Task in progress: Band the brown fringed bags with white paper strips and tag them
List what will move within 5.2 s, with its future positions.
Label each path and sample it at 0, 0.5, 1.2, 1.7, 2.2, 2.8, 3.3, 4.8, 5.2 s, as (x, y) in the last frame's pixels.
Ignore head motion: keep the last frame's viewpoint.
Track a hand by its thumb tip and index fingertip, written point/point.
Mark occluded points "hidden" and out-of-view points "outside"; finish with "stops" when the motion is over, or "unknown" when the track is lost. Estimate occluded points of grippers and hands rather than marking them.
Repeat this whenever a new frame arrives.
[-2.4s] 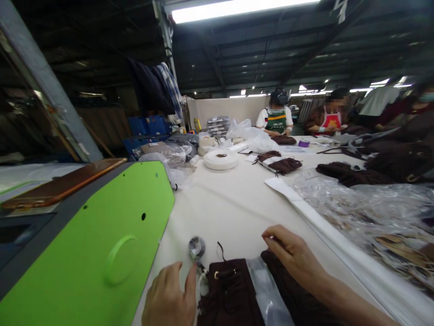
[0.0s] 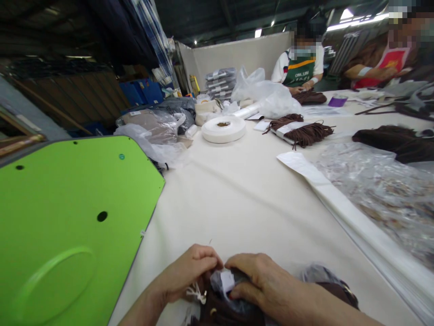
brown fringed bag with white band: (271, 310) (272, 322) outside outside outside outside outside outside outside
coiled strap in plastic wrap: (229, 285) (231, 316) (227, 317) outside outside outside hidden hidden hidden
left hand: (221, 266)/(225, 276) (220, 300)/(230, 306) (223, 296)/(228, 296) outside outside outside/(223, 325) (214, 325)/outside (277, 251)/(272, 244) (302, 277)/(295, 254)
right hand: (234, 293)/(228, 284) outside/(235, 313) outside/(235, 311) outside/(230, 304) outside/(230, 308) outside/(234, 322) (243, 314)/(226, 314) outside outside

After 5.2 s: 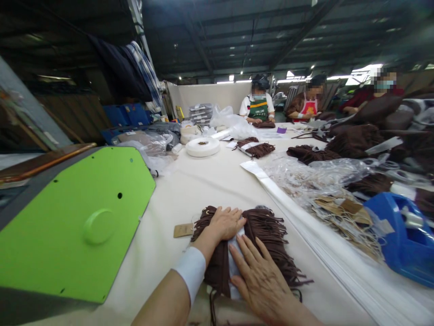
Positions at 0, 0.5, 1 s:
left hand: (245, 220)/(245, 214) (235, 256)/(234, 231) (242, 262)/(239, 235)
right hand: (232, 273)/(229, 246) (249, 230)/(247, 214) (239, 213)/(233, 208)

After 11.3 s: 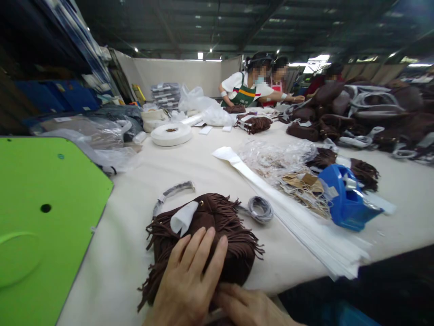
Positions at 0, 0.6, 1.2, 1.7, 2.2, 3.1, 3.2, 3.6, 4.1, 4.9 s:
brown fringed bag with wrapped tassel: (203, 249) (207, 249) (203, 250) (203, 249) (198, 247) (195, 247) (197, 246) (198, 243) (199, 243) (193, 239)
left hand: (202, 272)/(221, 249) (178, 275)/(177, 262) (163, 300)/(155, 282) (162, 284)/(170, 268) (165, 268)/(165, 251) unknown

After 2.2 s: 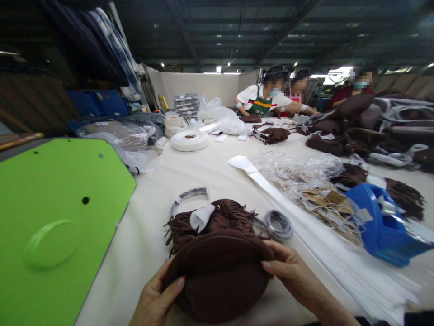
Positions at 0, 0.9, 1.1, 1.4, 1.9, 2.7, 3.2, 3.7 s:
brown fringed bag with wrapped tassel: (217, 256) (213, 255) (214, 255) (215, 251) (214, 252) (210, 247) (211, 250) (214, 249)
right hand: (264, 266)/(255, 252) (264, 273)/(255, 259) (263, 268)/(256, 263) (256, 270)/(264, 275) (259, 266)/(264, 273) (217, 285)/(214, 288) (227, 268)/(226, 274) (227, 295)/(216, 278)

